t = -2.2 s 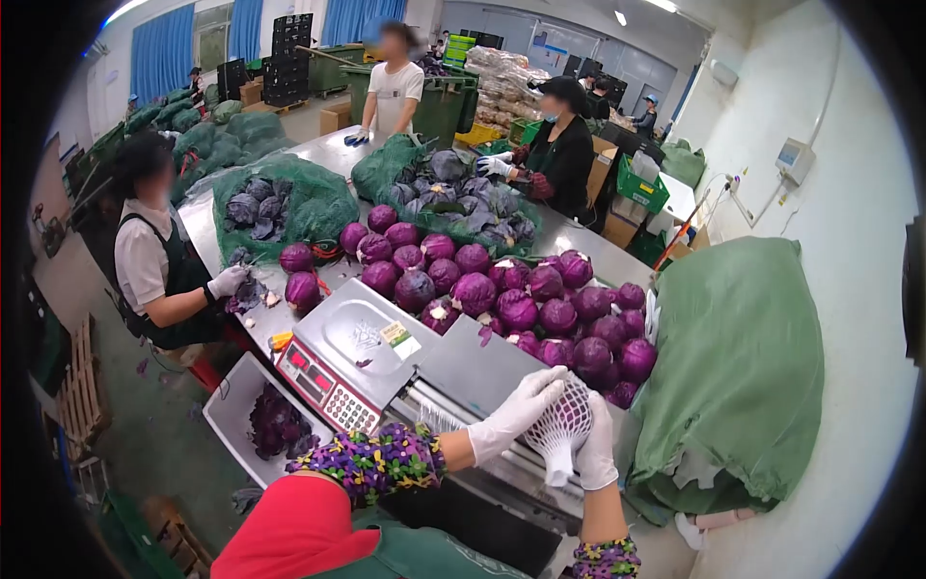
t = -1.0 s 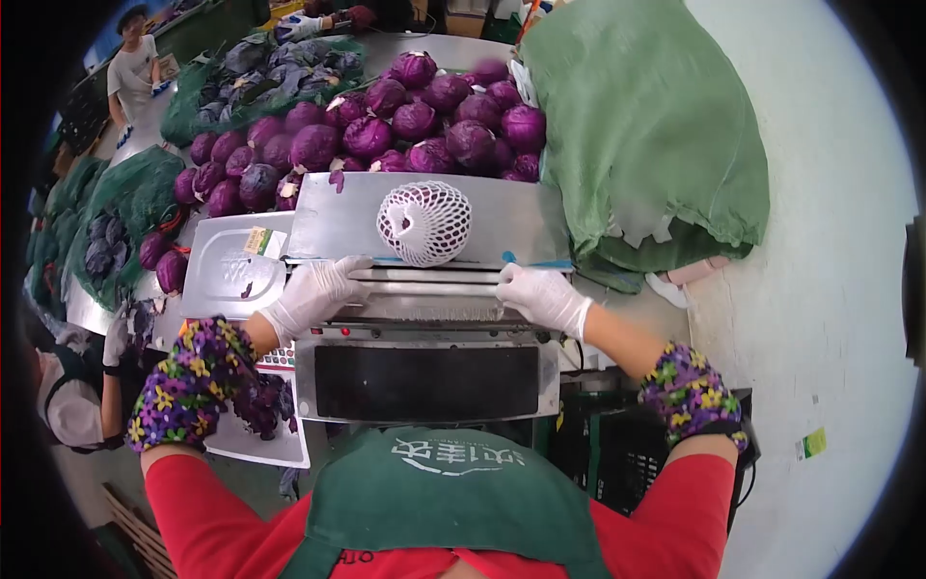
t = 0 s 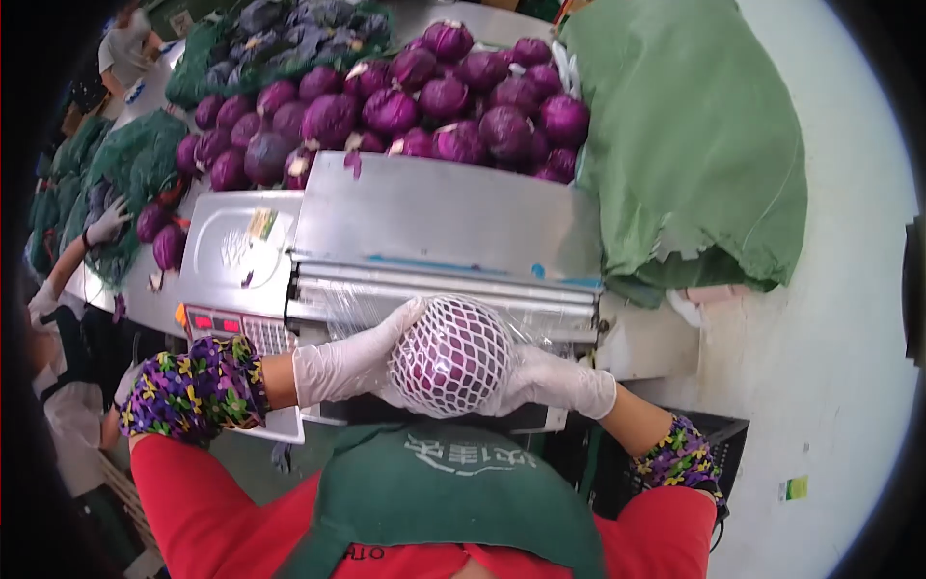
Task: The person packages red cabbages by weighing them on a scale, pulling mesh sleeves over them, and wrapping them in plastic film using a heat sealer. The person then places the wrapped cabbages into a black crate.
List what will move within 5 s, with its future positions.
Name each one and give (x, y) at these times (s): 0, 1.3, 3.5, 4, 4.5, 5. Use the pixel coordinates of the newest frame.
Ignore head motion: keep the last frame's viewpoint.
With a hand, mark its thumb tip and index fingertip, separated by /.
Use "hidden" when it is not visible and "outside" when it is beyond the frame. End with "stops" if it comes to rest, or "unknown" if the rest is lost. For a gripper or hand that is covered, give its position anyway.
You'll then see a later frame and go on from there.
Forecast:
red cabbage in white mesh sleeve: (449, 356) (471, 441) hidden hidden hidden hidden
small oval red cabbage: (169, 246) (169, 246) (169, 246) (162, 238) (240, 227) (229, 236)
sheet of clear plastic film: (449, 336) (475, 444) hidden hidden hidden hidden
left hand: (420, 291)/(450, 330) (458, 439)/(473, 435) unknown
right hand: (496, 403)/(467, 361) (491, 434)/(481, 428) unknown

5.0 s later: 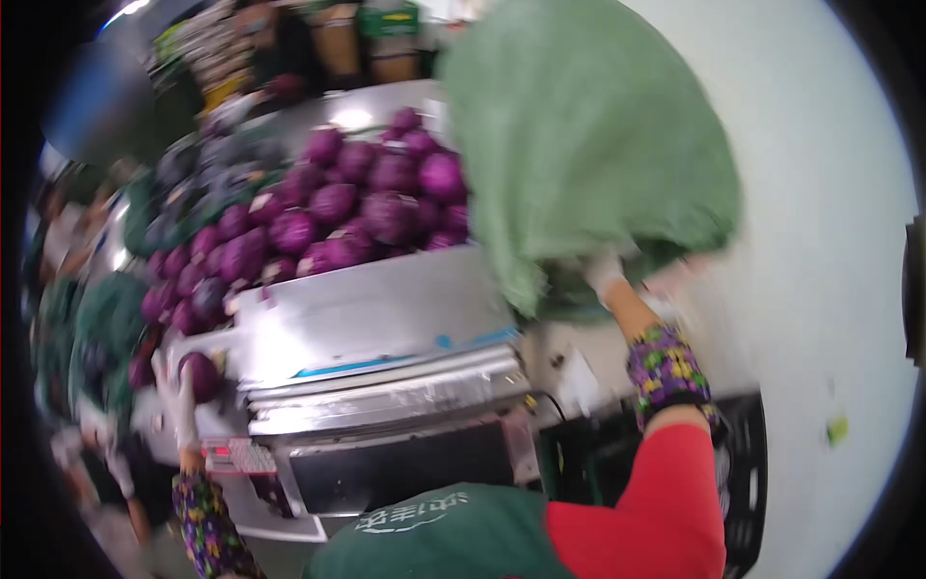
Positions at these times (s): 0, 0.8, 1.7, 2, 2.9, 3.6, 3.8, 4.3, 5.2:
small oval red cabbage: (198, 376) (184, 388) (184, 388) (184, 388) (215, 392) (257, 514) (295, 520) (321, 358) (359, 326)
white foam mesh sleeve: hidden (498, 369) (194, 478) (238, 506) (215, 372) (274, 513) (311, 517) (327, 367) (365, 332)
left hand: (182, 369)/(157, 353) (124, 401)/(82, 362) (121, 407)/(121, 397) (181, 426)/(176, 420) (197, 401)/(211, 390) (207, 473)/(213, 464) (241, 468)/(247, 461) (287, 340)/(296, 316) (259, 417)/(271, 394)
right hand: (580, 263)/(576, 250) (499, 322)/(496, 301) (182, 389)/(183, 374) (208, 418)/(218, 424) (203, 346)/(215, 356) (264, 470)/(262, 468) (305, 483)/(292, 493) (331, 311)/(324, 289) (496, 371)/(454, 366)

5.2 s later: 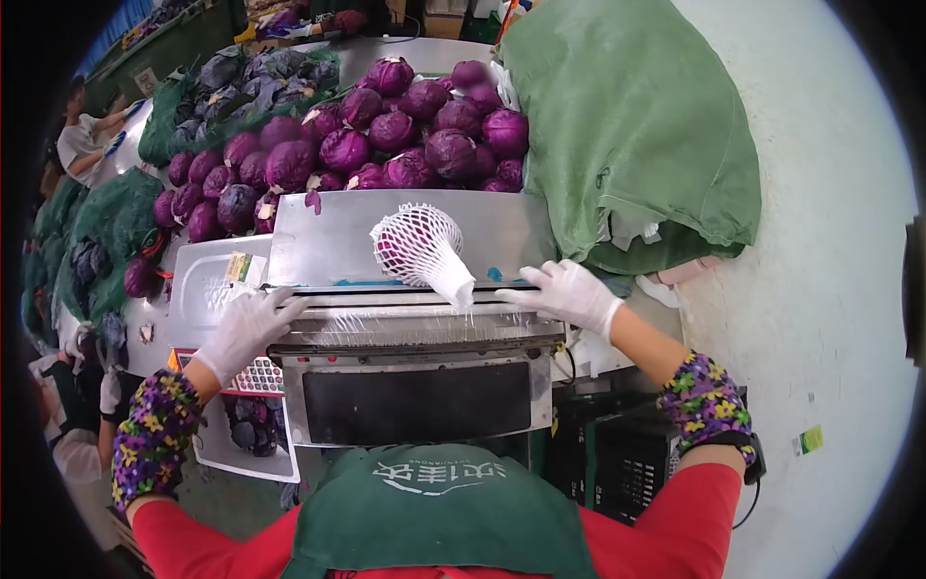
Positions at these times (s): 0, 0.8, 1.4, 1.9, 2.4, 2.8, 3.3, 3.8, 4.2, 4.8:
small oval red cabbage: (417, 243) (422, 243) (437, 409) (448, 431) (458, 452) (467, 469) (373, 510) (584, 531) (672, 524) hidden
white foam mesh sleeve: (422, 250) (426, 242) (441, 408) (450, 430) (460, 451) (467, 467) (375, 509) (583, 530) (671, 523) hidden
sheet of clear plastic film: (412, 324) (419, 249) (418, 390) (435, 420) (452, 450) (465, 472) (370, 513) (590, 536) (673, 524) hidden
left hand: (284, 325)/(307, 300) (400, 275)/(403, 192) (414, 389)/(417, 397) unknown
right hand: (542, 309)/(507, 296) (464, 234)/(443, 192) (462, 434)/(440, 412) unknown

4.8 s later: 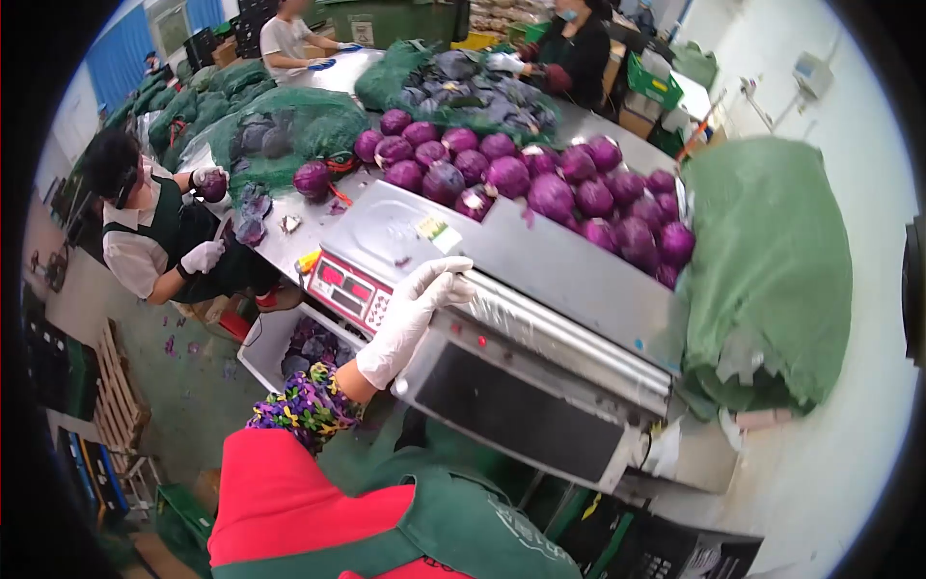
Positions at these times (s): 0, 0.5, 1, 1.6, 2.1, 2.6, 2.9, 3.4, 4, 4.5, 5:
round red cabbage with pale stem: (394, 152) (394, 152) (389, 135) (408, 213) (398, 215) (398, 215) (398, 215) (398, 215) (398, 215) (385, 257) (498, 340)
white foam mesh sleeve: (729, 428) (729, 428) (729, 428) (729, 428) (728, 423) (730, 424) (632, 388) (481, 341) (384, 192) (376, 244) (499, 325)
left hand: (457, 283)/(472, 274) (376, 146)/(367, 146) (400, 134)/(379, 121) (403, 238)/(430, 196) (378, 236)/(382, 193) (427, 335)/(425, 314) (584, 363)/(580, 329) (444, 287)/(445, 281) (356, 194)/(352, 192) (358, 228)/(382, 230) (449, 252)/(482, 254)

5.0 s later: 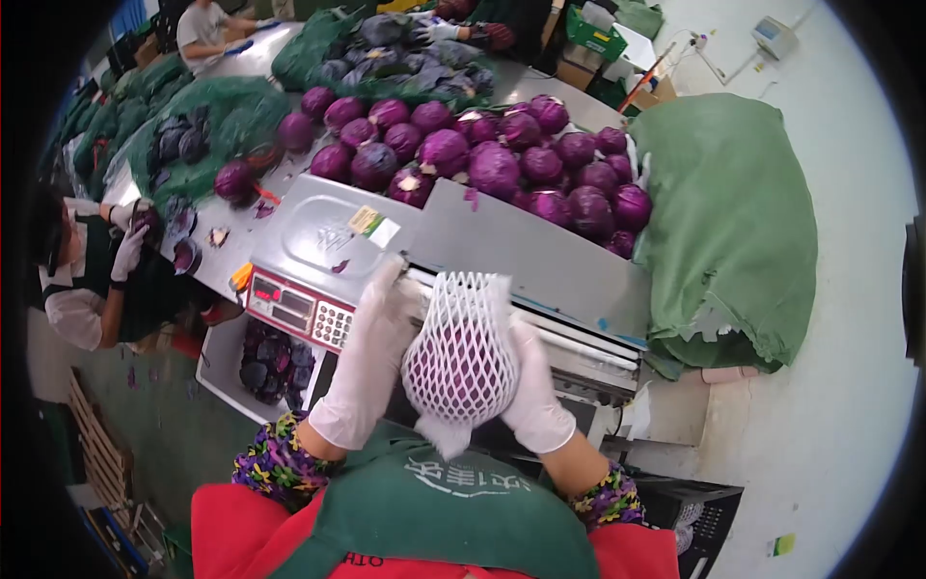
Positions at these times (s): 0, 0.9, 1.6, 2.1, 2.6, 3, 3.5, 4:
round red cabbage with pale stem: (460, 369) (570, 271) (570, 271) (562, 362) (532, 412) (527, 457) (513, 481) (471, 488)
white foam mesh sleeve: (460, 365) (583, 273) (583, 273) (557, 364) (528, 413) (522, 458) (511, 480) (466, 486)
sheet of clear plastic film: hidden (533, 340) (594, 259) (553, 345) (522, 402) (506, 456) (511, 480) (467, 486)
left hand: (390, 285)/(428, 273) (439, 280)/(472, 259) (536, 290)/(559, 207) (559, 325)/(550, 347) (461, 420)/(460, 403) (429, 412)/(439, 431) (496, 482)/(501, 470) (452, 418)/(491, 444)
right hand: (516, 315)/(479, 299) (633, 331)/(631, 300) (649, 275)/(644, 253) (595, 387)/(564, 358) (567, 446)/(555, 439) (588, 462)/(576, 473) (524, 457)/(527, 454) (512, 466)/(521, 434)

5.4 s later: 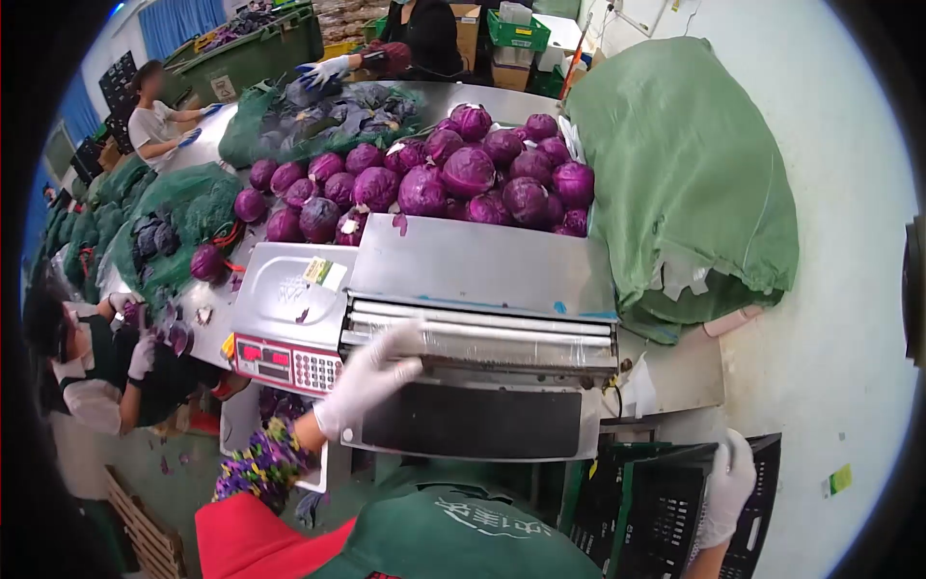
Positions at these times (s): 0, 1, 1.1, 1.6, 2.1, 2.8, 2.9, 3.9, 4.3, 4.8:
large red cabbage with pale stem: (469, 171) (342, 178) (296, 220) (269, 272) (269, 274) (273, 272) (273, 272) (273, 272) (273, 272) (285, 393)
white foam mesh sleeve: hidden hidden hidden hidden (693, 296) (534, 393) (509, 406) (293, 332) (289, 251) (286, 393)
left hand: (421, 366)/(420, 322) (355, 201)/(306, 163) (311, 234)/(257, 211) (286, 286)/(234, 265) (276, 288)/(233, 266) (497, 376)/(498, 338) (480, 371)/(482, 344) (262, 321)/(287, 322) (261, 277)/(260, 276) (245, 349)/(275, 343)
right hand: (727, 449)/(733, 433) (672, 253)/(677, 247) (674, 258)/(679, 252) (685, 281)/(706, 274) (707, 290)/(714, 266) (579, 412)/(585, 412) (549, 423)/(556, 424) (295, 267)/(295, 278) (306, 241)/(306, 245) (308, 326)/(300, 333)

